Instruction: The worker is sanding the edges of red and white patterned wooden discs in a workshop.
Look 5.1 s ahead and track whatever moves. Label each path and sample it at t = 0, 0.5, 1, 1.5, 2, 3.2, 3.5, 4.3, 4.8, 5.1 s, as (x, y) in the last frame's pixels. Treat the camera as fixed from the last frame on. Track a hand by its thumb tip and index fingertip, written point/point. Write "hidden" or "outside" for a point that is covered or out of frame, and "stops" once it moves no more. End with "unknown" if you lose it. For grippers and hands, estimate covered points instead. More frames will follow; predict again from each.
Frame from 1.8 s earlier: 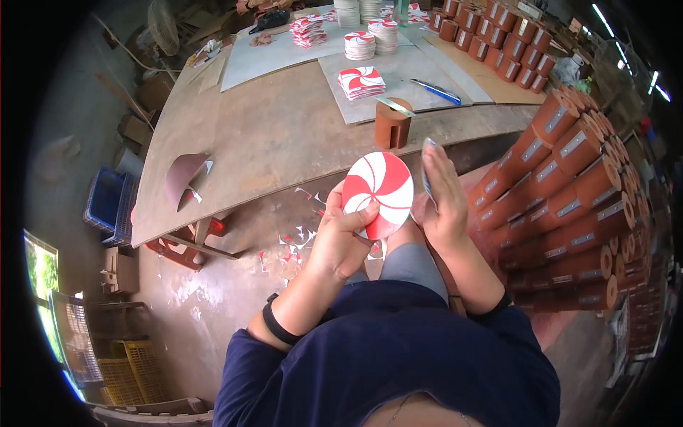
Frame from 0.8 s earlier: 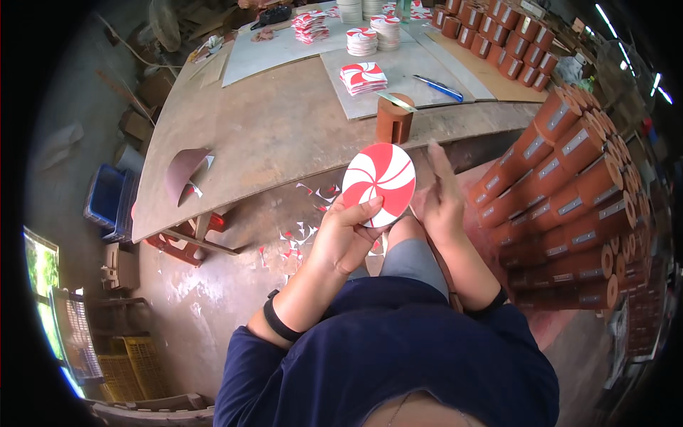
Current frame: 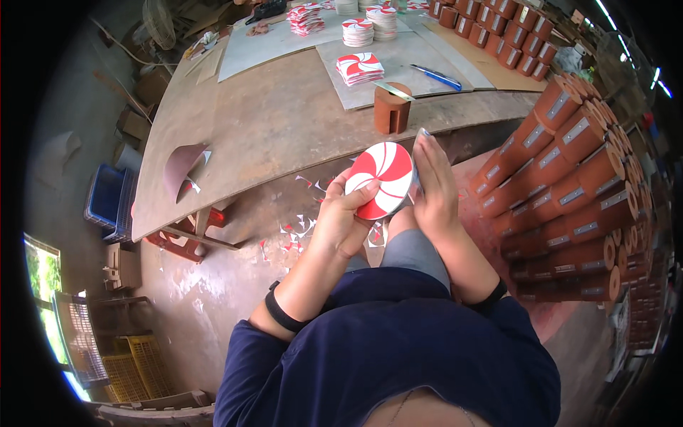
sandpaper piece with blue print: (416, 176) (430, 165) (424, 163) (409, 187) (424, 161) (422, 156) (418, 154) (416, 177) (441, 166) (421, 161)
left hand: (374, 183)/(368, 169) (361, 177)/(366, 167) (365, 184)/(373, 171) (371, 186)/(358, 161) (370, 186)/(357, 166) (369, 186)/(346, 158) (382, 197)/(372, 167) (370, 187)/(363, 164) (365, 182)/(365, 165) (387, 195)/(391, 177)
right hand: (427, 180)/(422, 147) (431, 179)/(430, 140) (423, 176)/(427, 142) (417, 185)/(418, 145) (425, 175)/(425, 136) (422, 176)/(424, 136) (417, 169)/(419, 129) (419, 189)/(414, 151) (440, 177)/(439, 135) (428, 178)/(419, 140)

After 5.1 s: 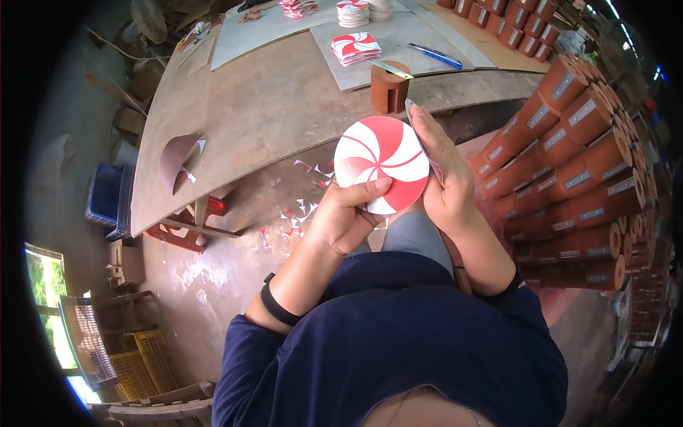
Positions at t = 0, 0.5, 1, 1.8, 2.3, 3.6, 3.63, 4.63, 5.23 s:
red and white swirl disc: (381, 164) (375, 160) (371, 157) (372, 160) (368, 156) (363, 160) (364, 159) (352, 152) (359, 159)
sandpaper piece with blue print: (419, 139) (417, 150) (429, 139) (415, 151) (411, 156) (418, 149) (418, 150) (415, 145) (403, 167)
left hand: (384, 175)/(388, 156) (359, 163)/(376, 147) (356, 162)/(354, 139) (357, 164)/(362, 145) (354, 159)/(362, 144) (361, 164)/(349, 137) (362, 165)/(349, 136) (342, 154)/(349, 134) (351, 163)/(355, 140)
right hand: (428, 157)/(417, 116) (419, 154)/(421, 116) (437, 156)/(430, 115) (420, 165)/(417, 127) (413, 163)/(412, 121) (422, 159)/(418, 119) (419, 163)/(413, 122) (428, 163)/(417, 123) (410, 166)/(399, 128)

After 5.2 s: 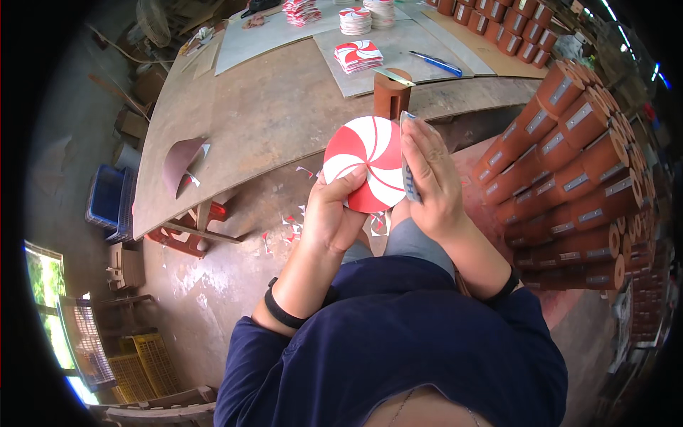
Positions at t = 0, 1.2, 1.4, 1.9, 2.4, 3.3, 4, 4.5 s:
red and white swirl disc: (366, 163) (365, 163) (360, 160) (364, 148) (365, 156) (350, 141) (330, 112) (332, 109)
sandpaper piece with blue print: (409, 171) (414, 164) (395, 183) (456, 138) (429, 155) (442, 91) (425, 85) (426, 94)
left hand: (358, 166)/(361, 144) (353, 166)/(361, 149) (353, 160)/(363, 146) (343, 158)/(352, 146) (363, 167)/(363, 145) (332, 148)/(343, 133) (314, 140)/(320, 112) (325, 142)/(322, 111)
right hand: (415, 170)/(405, 133) (410, 168)/(414, 133) (408, 176)/(404, 140) (457, 148)/(456, 105) (423, 164)/(428, 126) (444, 107)/(441, 81) (430, 105)/(428, 86) (428, 76)/(431, 60)

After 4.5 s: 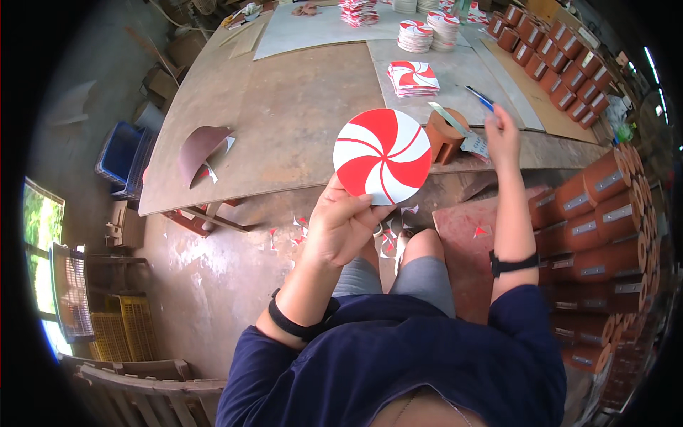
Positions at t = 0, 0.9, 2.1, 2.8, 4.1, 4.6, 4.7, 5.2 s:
red and white swirl disc: (382, 157) (455, 192) (402, 173) (422, 167) (412, 24) stops
left hand: (367, 196)/(370, 155) (397, 228)/(406, 208) (378, 202)/(382, 167) (320, 161)/(342, 152) (394, 24)/(394, 26) (387, 28)/(379, 34) (383, 36)/(375, 42) (375, 102)/(374, 107)
right hand: (482, 125)/(488, 106) (372, 200)/(384, 147) (431, 187)/(415, 167) (472, 161)/(438, 149) (504, 194)/(503, 188) (501, 194)/(501, 188) (502, 195)/(501, 189) (510, 167)/(511, 156)

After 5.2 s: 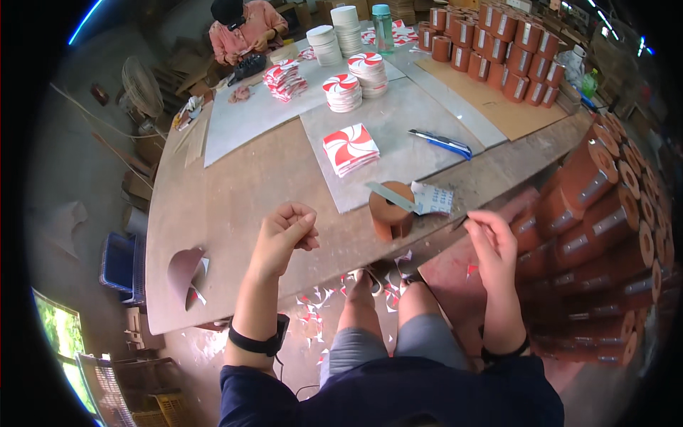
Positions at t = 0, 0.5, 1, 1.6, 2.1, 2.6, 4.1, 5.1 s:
flat metal blade: (393, 196) (386, 193) (399, 191) (424, 195) (441, 212) (451, 216) (483, 284) outside
red and white swirl square piece: (350, 145) (350, 145) (350, 145) (350, 145) (350, 147) (346, 143) (383, 296) (368, 402)
left hand: (309, 214)/(311, 216) (337, 239)/(339, 237) (334, 165)/(330, 171) (339, 162)/(332, 170) (348, 166)/(333, 171) (335, 159)/(325, 163) (360, 297)/(382, 274) (349, 377)/(364, 363)
right hand: (472, 229)/(471, 215) (397, 196)/(415, 179) (413, 199)/(417, 195) (440, 212)/(441, 212) (456, 229)/(458, 228) (464, 234)/(466, 233) (479, 295)/(482, 278) (414, 414)/(409, 422)

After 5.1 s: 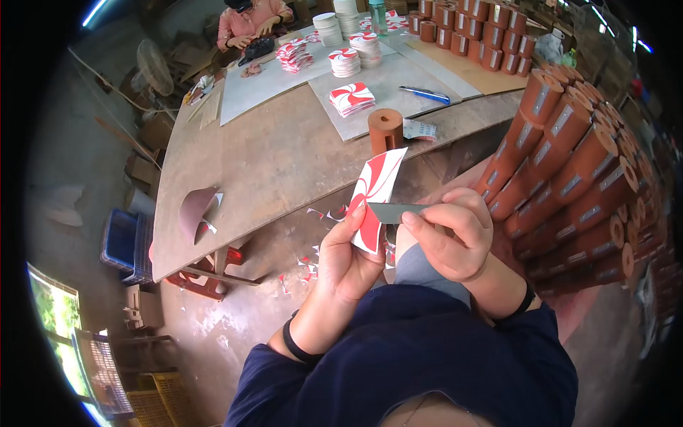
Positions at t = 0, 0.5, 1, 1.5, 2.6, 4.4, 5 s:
flat metal blade: (397, 212) (397, 207) (402, 202) (406, 195) (419, 205) (409, 208) (412, 207)
red and white swirl square piece: (372, 196) (380, 191) (383, 189) (384, 203) (385, 209) (384, 196) (383, 198)
left hand: (355, 211)/(367, 197) (369, 217)/(374, 209) (364, 215)/(374, 206) (370, 222)/(382, 210) (370, 222)/(381, 196) (368, 212)/(386, 205) (367, 215)/(386, 204)
right hand: (416, 229)/(411, 213) (419, 227)/(408, 213) (422, 225)/(415, 208) (430, 221)/(422, 201) (443, 224)/(441, 209) (431, 226)/(425, 214) (432, 231)/(430, 211)

